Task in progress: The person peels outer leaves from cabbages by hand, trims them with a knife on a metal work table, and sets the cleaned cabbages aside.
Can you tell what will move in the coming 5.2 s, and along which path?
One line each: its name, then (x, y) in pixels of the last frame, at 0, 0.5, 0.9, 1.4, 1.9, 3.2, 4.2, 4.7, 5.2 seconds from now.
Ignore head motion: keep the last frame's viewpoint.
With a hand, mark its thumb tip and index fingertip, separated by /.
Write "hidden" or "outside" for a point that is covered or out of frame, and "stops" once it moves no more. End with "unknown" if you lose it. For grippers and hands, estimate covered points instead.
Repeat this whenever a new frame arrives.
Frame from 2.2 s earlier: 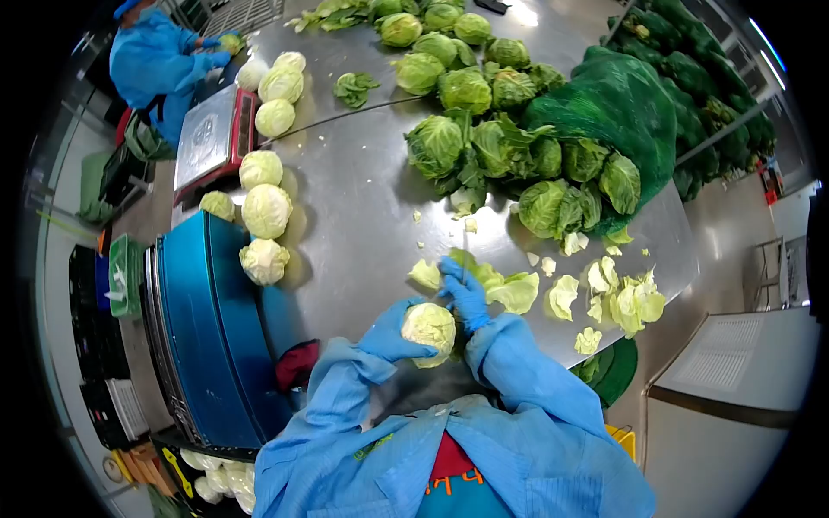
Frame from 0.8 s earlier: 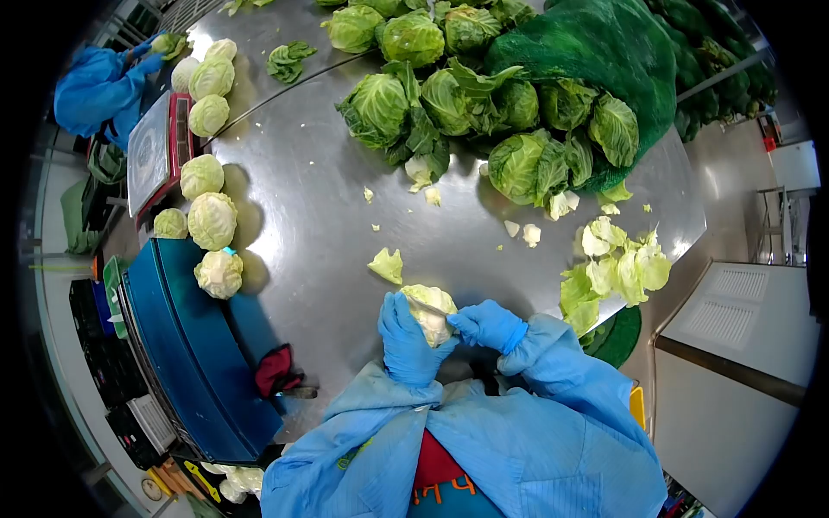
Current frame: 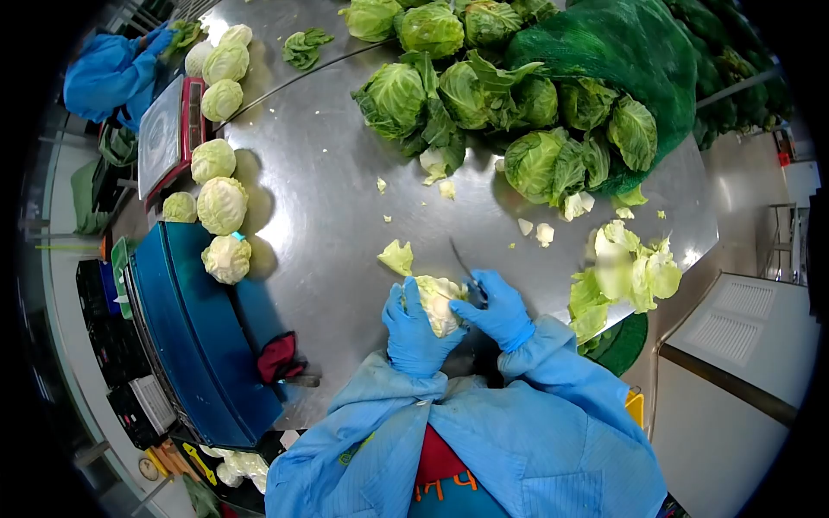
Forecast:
pale peeled cabbage: (435, 306) (437, 306) (439, 316) (421, 323) (403, 311) (383, 298) (409, 321) (433, 316) (446, 299)
wooden-handled knife: (470, 280) (454, 276) (471, 261) (469, 285) (417, 273) (552, 246) (464, 227) (590, 276) (460, 304)
large pale cabbage leaf: hidden hidden hidden hidden hidden (525, 228) (534, 228) (592, 271) (600, 309)
left hand: (462, 327)/(410, 283) (463, 329)/(424, 277) (446, 341)/(423, 287) (430, 353)/(406, 296) (397, 338)/(371, 281) (359, 317)/(377, 279) (418, 347)/(376, 289) (447, 346)/(405, 292) (459, 327)/(417, 270)
right hand: (462, 292)/(466, 276) (460, 295)/(454, 274) (463, 277)/(461, 268) (447, 302)/(450, 261) (417, 286)/(429, 286) (538, 242)/(550, 233) (462, 241)/(464, 232) (589, 288)/(603, 266) (467, 315)/(476, 321)

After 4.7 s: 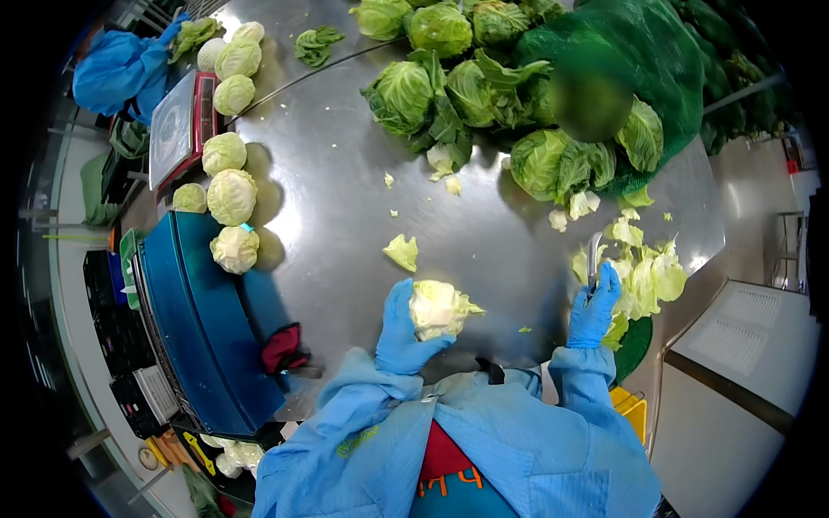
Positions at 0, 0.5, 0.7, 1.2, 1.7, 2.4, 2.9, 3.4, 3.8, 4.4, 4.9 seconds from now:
pale peeled cabbage: (435, 310) (448, 293) (447, 290) (445, 285) (445, 286) (449, 309) (431, 310) (420, 313) (422, 322) (433, 302) (433, 287)
wooden-handled knife: (593, 275) (463, 298) (460, 292) (457, 279) (478, 265) (506, 293) (462, 287) (458, 277) (538, 294) (453, 286) (513, 292)
large pale cabbage leaf: (596, 269) (603, 307) stops
large pale cabbage leaf: hidden hidden hidden hidden hidden hidden hidden (435, 288) (498, 276) (571, 256) (571, 256)
left hand: (449, 340)/(408, 285) (461, 321)/(420, 264) (461, 321)/(421, 262) (461, 312)/(420, 255) (466, 313)/(425, 253) (452, 339)/(448, 281) (436, 343)/(420, 279) (429, 339)/(407, 291) (421, 356)/(408, 293) (440, 329)/(423, 271) (448, 314)/(410, 264)
right hand: (592, 287)/(607, 265) (469, 309)/(479, 317) (466, 297)/(475, 312) (459, 288)/(473, 302) (468, 282)/(472, 273) (497, 261)/(493, 259) (444, 295)/(439, 271) (447, 279)/(445, 277) (534, 264)/(531, 264) (455, 303)/(449, 282) (498, 303)/(488, 290)

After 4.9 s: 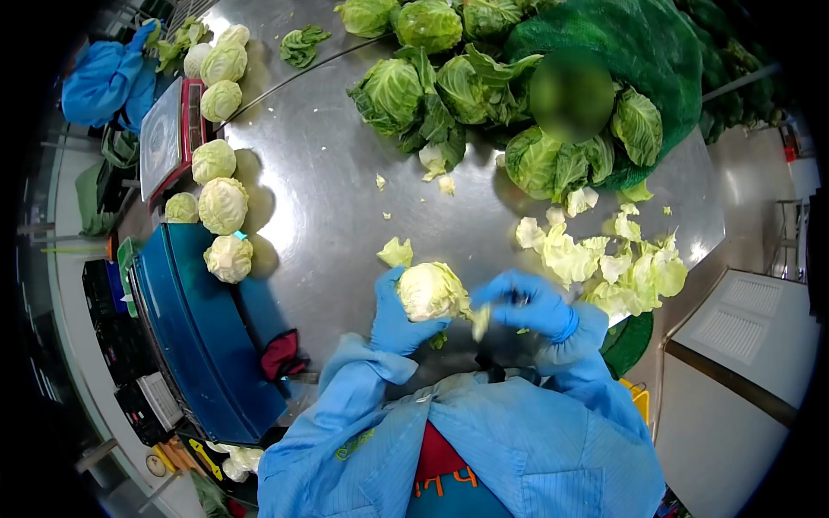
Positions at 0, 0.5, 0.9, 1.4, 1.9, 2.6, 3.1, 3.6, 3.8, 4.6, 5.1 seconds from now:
pale peeled cabbage: (429, 293) (375, 274) (410, 289) (456, 294) (471, 286) (480, 286) (468, 300) (471, 295) (470, 294) (457, 298) (462, 302)
wooden-handled knife: (510, 298) (440, 321) (576, 281) (554, 290) (502, 318) (490, 283) (480, 310) (480, 288) (479, 287) (478, 280) (496, 265)
large pale cabbage leaf: (570, 255) (570, 255) (602, 265) (639, 296) stops
left hand: (445, 320)/(404, 269) (332, 279)/(373, 258) (384, 285)/(401, 265) (472, 321)/(433, 268) (488, 310)/(447, 260) (493, 311)/(461, 259) (480, 323)/(439, 272) (490, 320)/(446, 269) (488, 318)/(442, 269) (473, 321)/(443, 276) (475, 310)/(456, 275)
right hand: (495, 309)/(485, 296) (425, 329)/(413, 309) (570, 265)/(578, 251) (554, 271)/(561, 252) (511, 312)/(506, 316) (497, 292)/(505, 305) (489, 319)/(491, 329) (485, 298)/(490, 314) (484, 295)/(487, 310) (474, 304)/(475, 276) (481, 277)/(477, 280)

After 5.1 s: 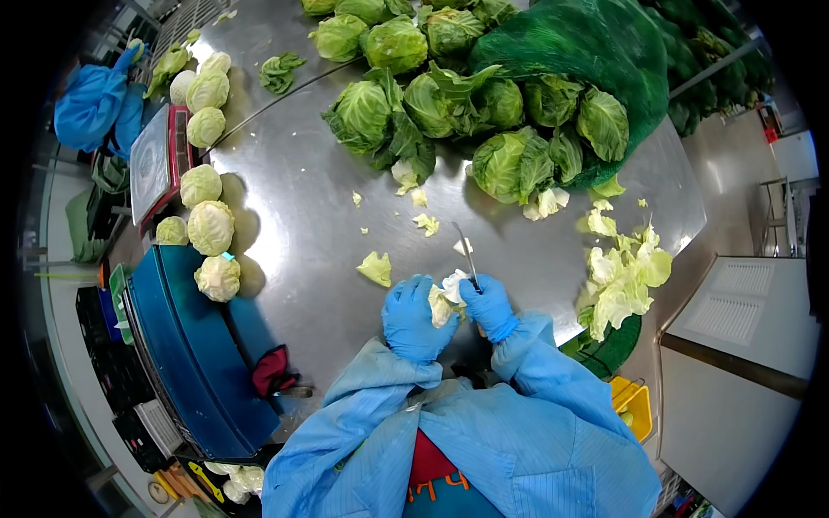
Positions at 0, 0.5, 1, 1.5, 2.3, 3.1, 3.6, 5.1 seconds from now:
pale peeled cabbage: (438, 306) (436, 310) (431, 307) (401, 314) (396, 326) (406, 322) (415, 320) (388, 321)
wooden-handled knife: (471, 269) (468, 293) (444, 290) (494, 266) (468, 246) (449, 267) (433, 297) (407, 240)
left hand: (452, 313)/(431, 280) (454, 332)/(427, 280) (447, 321)/(426, 280) (417, 332)/(374, 289) (406, 349)/(382, 299) (415, 350)/(387, 290) (429, 347)/(402, 290) (376, 341)/(383, 291)
right hand: (457, 282)/(455, 285) (452, 301)/(452, 278) (448, 302)/(441, 287) (477, 275)/(481, 247) (464, 252)/(464, 231) (435, 252)/(436, 233) (430, 317)/(428, 297) (394, 250)/(387, 242)

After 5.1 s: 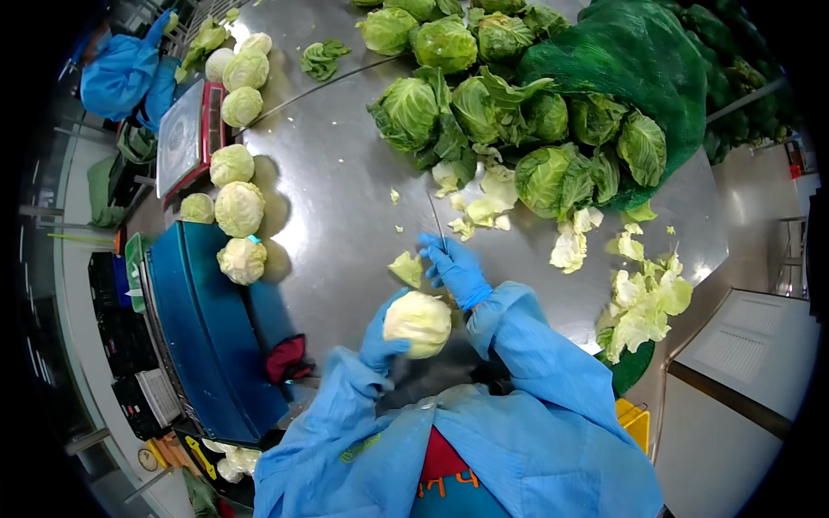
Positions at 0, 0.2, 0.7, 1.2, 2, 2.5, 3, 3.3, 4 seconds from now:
pale peeled cabbage: (417, 324) (379, 325) (399, 305) (407, 297) (450, 301) (447, 297) (448, 296) (446, 298) (433, 317)
wooden-handled knife: (443, 243) (423, 277) (612, 330) (455, 333) (461, 304) (455, 294) (464, 278) (466, 274) (516, 265)
small pale cabbage leaf scrap: (407, 268) (391, 273) (507, 280) stops
large pale cabbage leaf: (637, 316) (637, 316) (646, 331) hidden hidden hidden hidden hidden hidden
left hand: (404, 343)/(414, 292) (325, 325)/(380, 300) (353, 302)/(398, 281) (366, 294)/(406, 276) (472, 325)/(430, 279) (470, 321)/(424, 274) (468, 319)/(424, 274) (464, 323)/(422, 275) (446, 339)/(405, 282)
right hand: (429, 252)/(422, 243) (409, 266)/(401, 257) (632, 314)/(631, 302) (447, 311)/(438, 297) (468, 315)/(477, 323) (460, 304)/(473, 310) (465, 293)/(478, 294) (460, 293)/(461, 264) (488, 262)/(500, 229)

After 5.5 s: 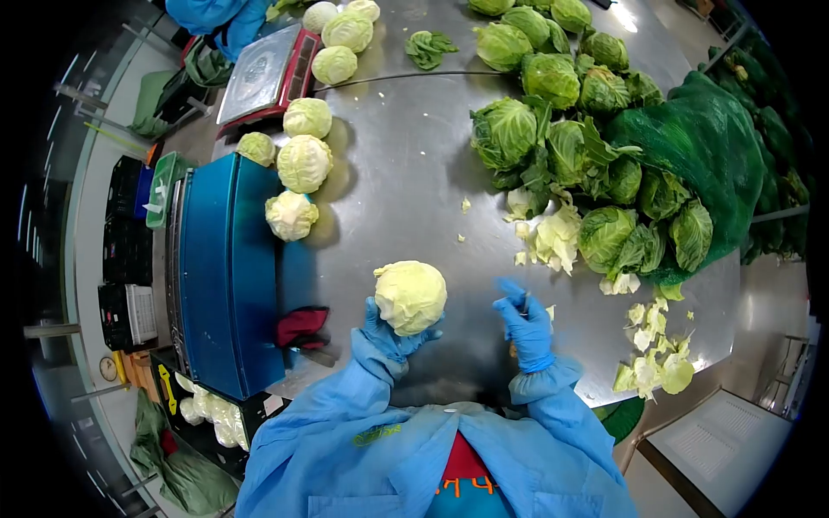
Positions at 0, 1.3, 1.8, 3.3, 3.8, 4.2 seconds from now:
pale peeled cabbage: (411, 297) (415, 288) (295, 267) stops
wooden-handled knife: (519, 317) (453, 345) (516, 321) (590, 321) (609, 258) (574, 318)
green cabbage with loose outer leaf: (573, 154) (573, 154) (573, 154) (591, 159) (554, 209) (538, 224)
round green cabbage: (610, 240) (610, 240) (610, 240) (610, 240) (605, 220) (614, 236)
left hand: (364, 298)/(414, 278) (429, 315)/(385, 264) (320, 274)/(267, 265) (590, 186)/(594, 128) (560, 244)/(541, 190) (541, 260)/(517, 201)
right hand: (501, 304)/(504, 287) (430, 365)/(423, 352) (502, 297)/(493, 294) (575, 316)/(579, 298) (599, 242)/(622, 228) (570, 304)/(581, 285)

